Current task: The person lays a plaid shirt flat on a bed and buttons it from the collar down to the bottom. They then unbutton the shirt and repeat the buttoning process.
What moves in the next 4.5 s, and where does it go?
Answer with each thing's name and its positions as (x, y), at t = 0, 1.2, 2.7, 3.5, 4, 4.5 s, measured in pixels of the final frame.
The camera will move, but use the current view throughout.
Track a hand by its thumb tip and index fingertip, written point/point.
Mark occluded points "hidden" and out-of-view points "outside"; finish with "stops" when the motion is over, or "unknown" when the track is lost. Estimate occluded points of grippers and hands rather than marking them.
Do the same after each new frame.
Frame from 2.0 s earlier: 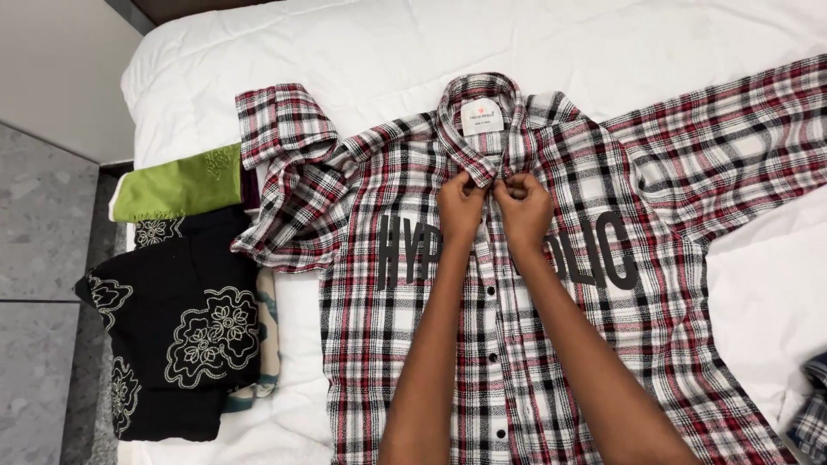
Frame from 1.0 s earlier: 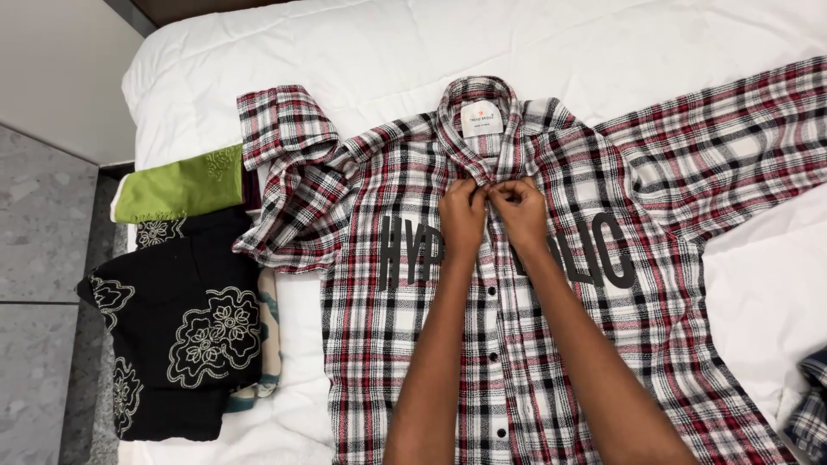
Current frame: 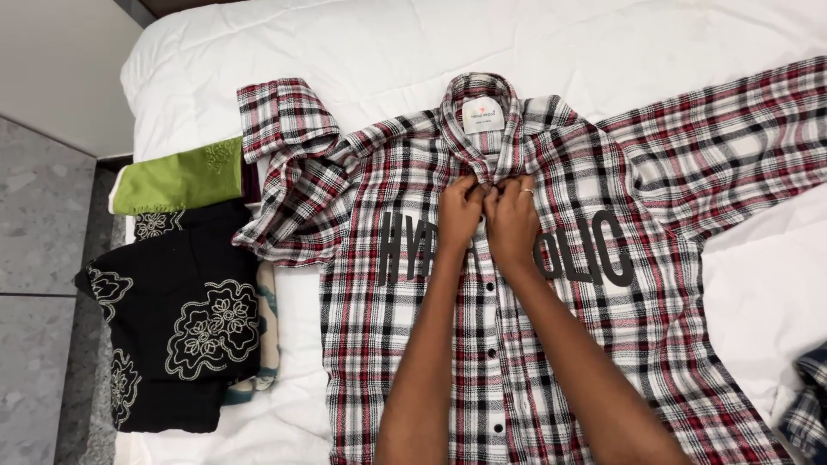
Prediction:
left hand: (484, 185)/(480, 190) (477, 194)/(477, 191) (487, 233)/(486, 226) (484, 231)/(484, 224) (491, 227)/(482, 225) (482, 228)/(480, 225)
right hand: (493, 190)/(505, 188) (504, 194)/(507, 191) (505, 228)/(510, 223) (497, 233)/(499, 227) (500, 225)/(494, 228) (496, 232)/(492, 232)

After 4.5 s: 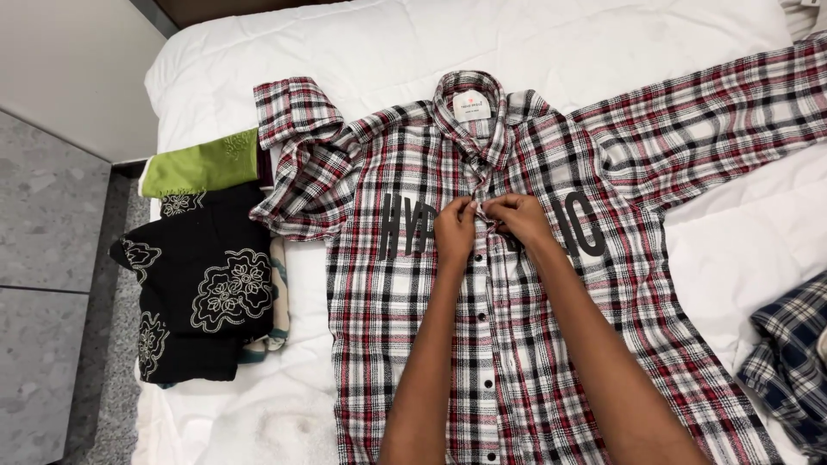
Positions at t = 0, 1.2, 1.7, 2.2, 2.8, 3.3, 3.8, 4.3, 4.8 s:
left hand: (474, 203)/(473, 201) (471, 204)/(467, 202) (471, 206)/(467, 204) (481, 247)/(474, 240) (471, 259)/(468, 254) (476, 256)/(475, 249) (475, 259)/(476, 254) (471, 257)/(473, 251) (480, 257)/(475, 253)
right hand: (487, 206)/(484, 207) (478, 212)/(480, 211) (479, 209)/(483, 211) (492, 246)/(497, 228) (483, 272)/(493, 240) (496, 249)/(503, 246) (489, 254)/(491, 256) (486, 257)/(483, 256) (483, 263)/(483, 259)

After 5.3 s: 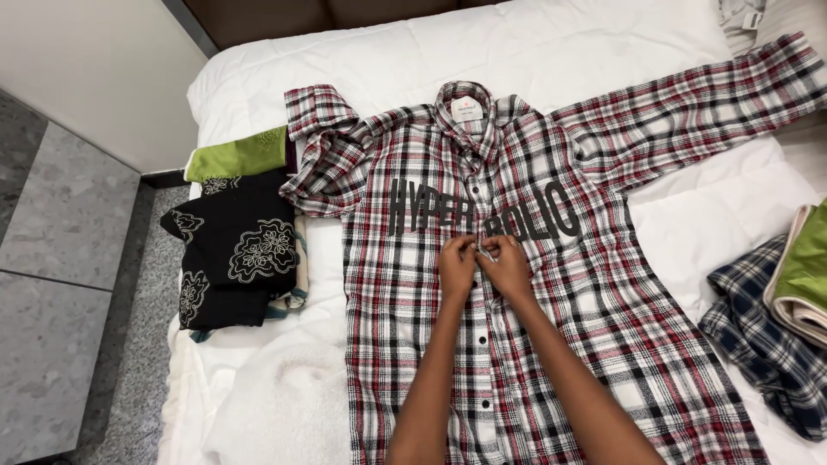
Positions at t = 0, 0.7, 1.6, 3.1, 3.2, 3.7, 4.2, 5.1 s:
left hand: (472, 243)/(474, 237) (471, 241)/(473, 238) (477, 242)/(469, 239) (473, 284)/(475, 279) (474, 287)/(475, 284) (481, 293)/(479, 293) (484, 285)/(484, 281) (492, 283)/(488, 279)
right hand: (476, 254)/(486, 245) (481, 239)/(485, 243) (477, 248)/(477, 244) (484, 283)/(492, 270) (488, 290)/(498, 275) (505, 289)/(512, 288) (497, 284)/(495, 282) (494, 288)/(494, 285)

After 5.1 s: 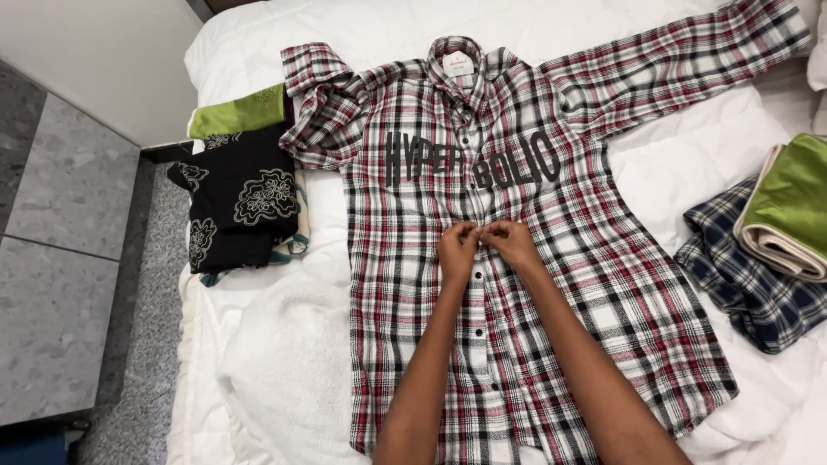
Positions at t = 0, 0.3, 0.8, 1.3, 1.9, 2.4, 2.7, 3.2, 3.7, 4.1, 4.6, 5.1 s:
left hand: (480, 229)/(477, 226) (474, 228)/(471, 222) (469, 230)/(467, 227) (472, 232)/(469, 228) (480, 285)/(477, 281) (480, 280)/(477, 281) (485, 275)/(486, 275) stops
right hand: (481, 234)/(482, 232) (480, 235)/(480, 232) (478, 237)/(478, 234) (479, 234)/(481, 234) (489, 294)/(500, 269) (501, 275)/(512, 272) (491, 276)/(495, 275) (492, 280)/(494, 278) stops

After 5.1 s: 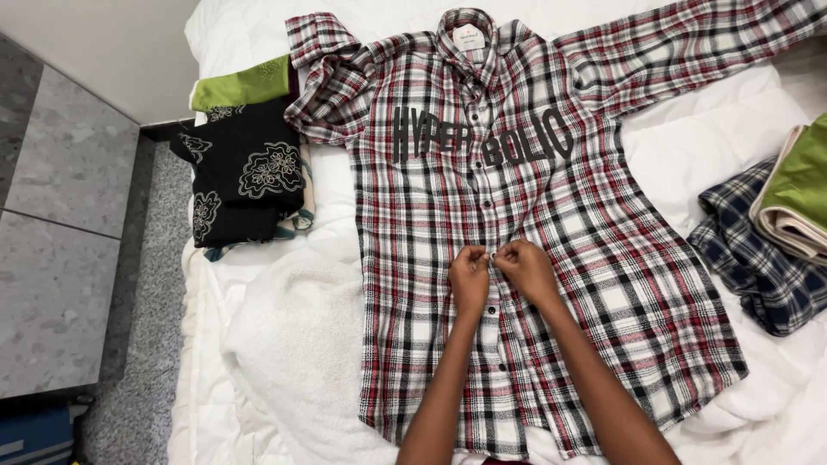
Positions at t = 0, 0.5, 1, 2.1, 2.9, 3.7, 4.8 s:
left hand: (487, 256)/(486, 252) (490, 270)/(490, 260) (499, 311)/(497, 304) (510, 296)/(514, 292) (511, 300)/(514, 295) (512, 308)/(507, 298) (523, 355)/(521, 345)
right hand: (497, 259)/(502, 258) (503, 271)/(504, 263) (516, 315)/(525, 301) (524, 300)/(524, 301) (531, 300)/(524, 299) (520, 308)/(522, 301) (535, 358)/(542, 353)

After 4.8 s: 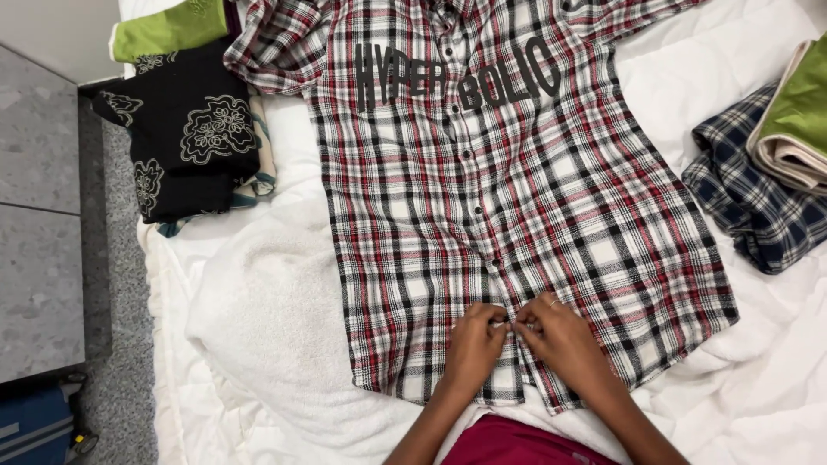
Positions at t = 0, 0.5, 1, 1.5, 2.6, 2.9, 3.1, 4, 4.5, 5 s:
left hand: (505, 323)/(503, 312) (507, 321)/(505, 316) (513, 315)/(516, 311) (510, 309)/(513, 307) (504, 308)/(510, 307) (510, 313)/(510, 309) (506, 312)/(509, 311) (506, 314)/(503, 316) (503, 314)/(502, 311) (422, 301)/(384, 275)
right hand: (517, 325)/(525, 320) (530, 328)/(534, 317) (530, 319)/(530, 302) (524, 315)/(535, 290) (518, 322)/(518, 304) (515, 321)/(519, 305) (517, 320)/(518, 304) (521, 320)/(522, 304) (516, 319)/(520, 304) (618, 270)/(628, 255)

